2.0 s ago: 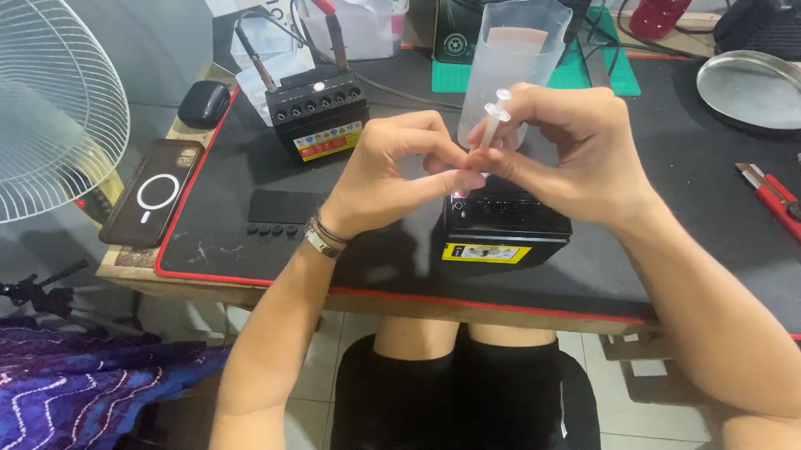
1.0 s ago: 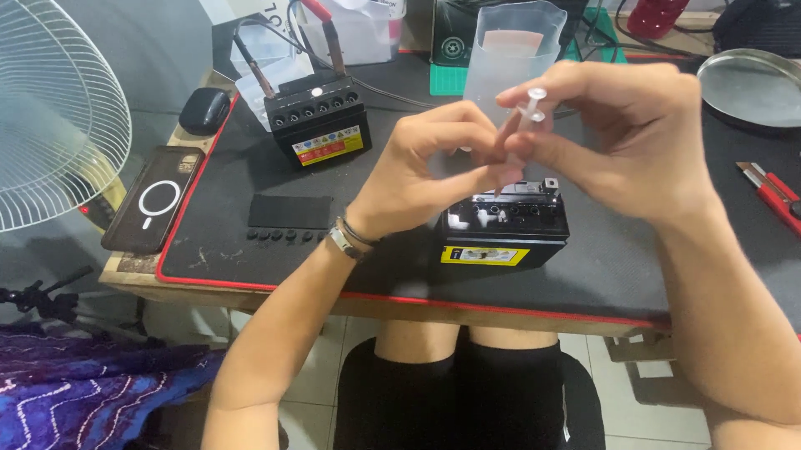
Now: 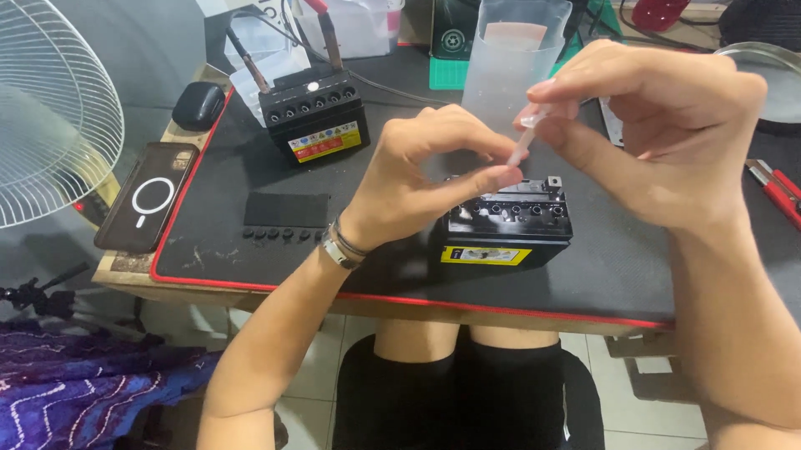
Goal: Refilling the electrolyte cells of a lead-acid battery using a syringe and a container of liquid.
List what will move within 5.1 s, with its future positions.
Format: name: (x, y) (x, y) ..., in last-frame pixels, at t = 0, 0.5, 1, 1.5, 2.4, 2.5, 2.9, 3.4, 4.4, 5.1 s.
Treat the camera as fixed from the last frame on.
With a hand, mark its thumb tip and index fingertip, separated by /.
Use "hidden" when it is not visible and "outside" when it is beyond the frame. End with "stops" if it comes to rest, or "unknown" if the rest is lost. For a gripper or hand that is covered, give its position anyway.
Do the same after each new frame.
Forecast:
small clear plastic syringe: (521, 148) (511, 152) (507, 150) (496, 156) (489, 161) (486, 161) (478, 167) (472, 167) (463, 176) (465, 171)
left hand: (516, 175)/(514, 162) (506, 180)/(503, 167) (509, 177)/(503, 167) (490, 180)/(486, 167) (485, 187)/(483, 173) (484, 187)/(481, 172) (477, 192)/(470, 183) (471, 189)/(472, 178) (466, 196)/(463, 189) (466, 194)/(460, 190)
right hand: (532, 114)/(540, 89) (513, 114)/(527, 106) (511, 109)/(529, 109) (516, 113)/(533, 114) (502, 122)/(516, 121) (498, 127)/(513, 121) (483, 136)/(493, 135) (476, 135)/(487, 132) (459, 156)/(465, 151) (458, 147)/(485, 124)

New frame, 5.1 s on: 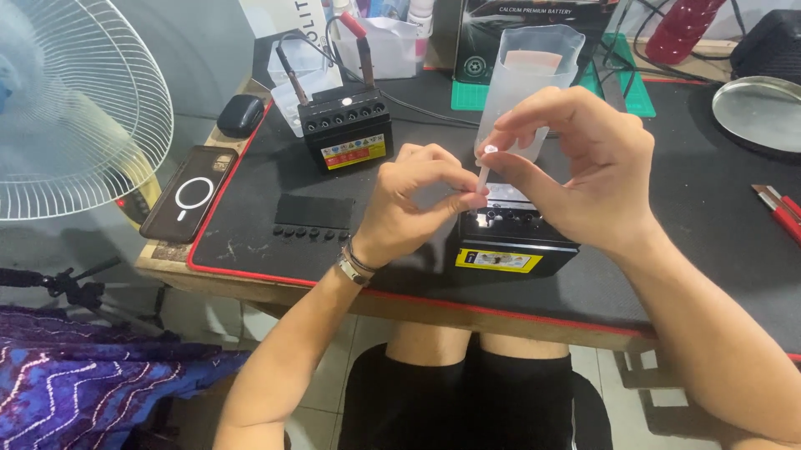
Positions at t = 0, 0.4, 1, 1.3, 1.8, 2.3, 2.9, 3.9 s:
small clear plastic syringe: (483, 176) (484, 175) (485, 172) (484, 172) (485, 172) (487, 175) (622, 64) (640, 10)
left hand: (483, 199)/(477, 195) (483, 198)/(477, 195) (486, 200)/(481, 196) (487, 200)/(481, 196) (485, 202)/(478, 194) (479, 192)/(475, 166) (422, 207)/(434, 196) (435, 226)/(441, 211)
right hand: (478, 153)/(503, 133) (484, 133)/(516, 104) (499, 86)/(550, 51) (504, 69)/(562, 26) (476, 173)/(540, 50) (485, 171)/(544, 61) (646, 24)/(666, 38) outside

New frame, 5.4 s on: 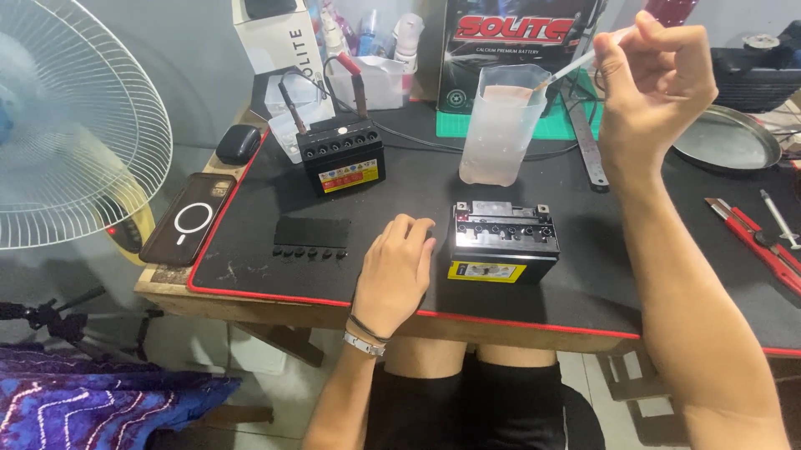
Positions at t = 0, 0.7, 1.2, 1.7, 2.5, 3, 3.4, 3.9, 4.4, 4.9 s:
small clear plastic syringe: (583, 59) (607, 47) (496, 171) (481, 179) (474, 189) (473, 193) (467, 200) (469, 194) stops
left hand: (428, 243)/(431, 229) (427, 243)/(430, 229) (423, 240)/(427, 229) (425, 241)/(426, 232) (432, 207)/(439, 200) (465, 207)/(468, 196) (467, 212)/(468, 204) stops
right hand: (603, 33)/(635, 41) (660, 10)/(696, 17) (502, 147)/(537, 103) (487, 158)/(511, 113) (475, 174)/(490, 132) (477, 179)/(491, 129) (468, 195)/(474, 150) (469, 176)/(474, 172) (464, 174)/(483, 151) (468, 158)/(494, 134)

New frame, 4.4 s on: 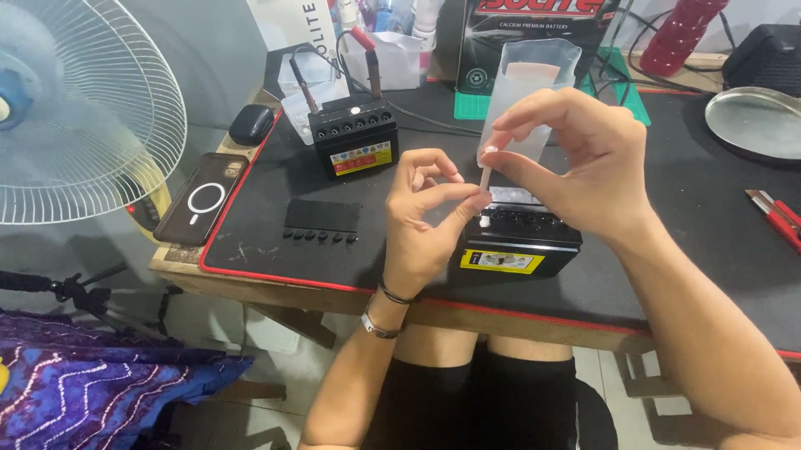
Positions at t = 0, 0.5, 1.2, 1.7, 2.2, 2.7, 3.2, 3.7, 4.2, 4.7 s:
left hand: (487, 197)/(484, 191) (488, 197)/(485, 191) (486, 197)/(485, 193) (487, 198)/(485, 190) (489, 200)/(484, 192) (426, 179)/(452, 167) (439, 206)/(448, 200) (438, 204)/(448, 196) (478, 202)/(479, 185) (482, 193)/(483, 196)
right hand: (481, 156)/(503, 131) (486, 138)/(516, 112) (489, 106)/(535, 71) (489, 86)/(542, 41) (481, 123)/(524, 17) (478, 182)/(519, 70) (483, 174)/(524, 70) (479, 169)/(511, 106) (475, 182)/(499, 133) (491, 149)/(504, 121)

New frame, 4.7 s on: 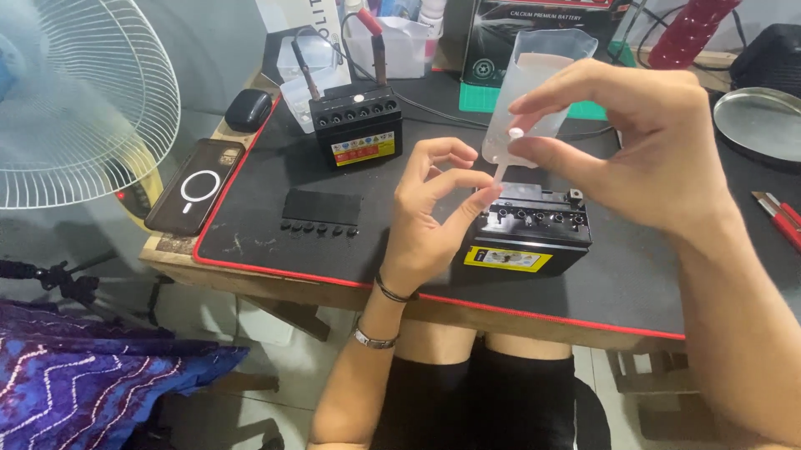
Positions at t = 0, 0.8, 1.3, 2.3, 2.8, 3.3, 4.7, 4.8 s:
right hand: (506, 142)/(521, 113) (500, 131)/(531, 65) (497, 128)/(537, 55) (498, 120)/(549, 42) (500, 120)/(555, 43) (504, 114)/(564, 38) (504, 105)/(572, 31) (505, 105)/(568, 29)

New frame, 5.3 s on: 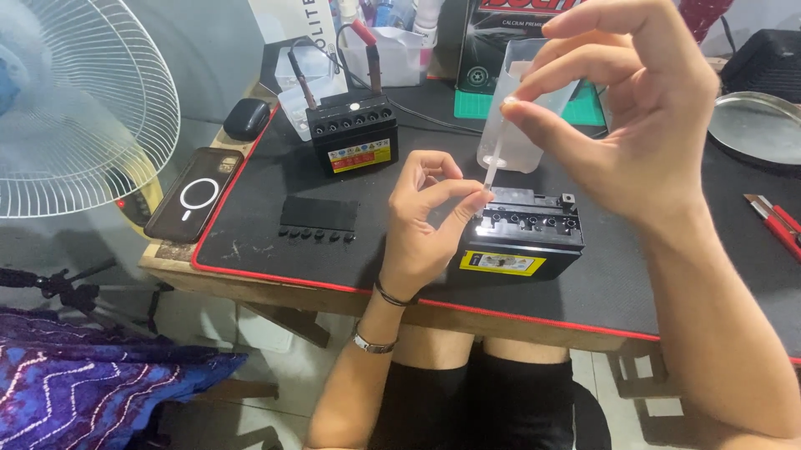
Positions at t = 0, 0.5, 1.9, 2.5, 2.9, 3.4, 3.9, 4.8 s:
small clear plastic syringe: (491, 172) (490, 173) (491, 174) (490, 174) (489, 174) (490, 174) (491, 168) (621, 29)
left hand: (486, 195)/(487, 193) (485, 194)/(488, 194) (485, 194)/(488, 194) (484, 195)/(487, 193) (483, 196)/(484, 193) (436, 188)/(448, 180) (435, 198)/(441, 187) (425, 207)/(438, 192)
right hand: (499, 101)/(562, 36) (498, 97)/(564, 36) (509, 67)/(563, 5) (507, 68)/(581, 20) (494, 196)/(488, 63) (496, 178)/(530, 64) (490, 163)/(520, 86) outside

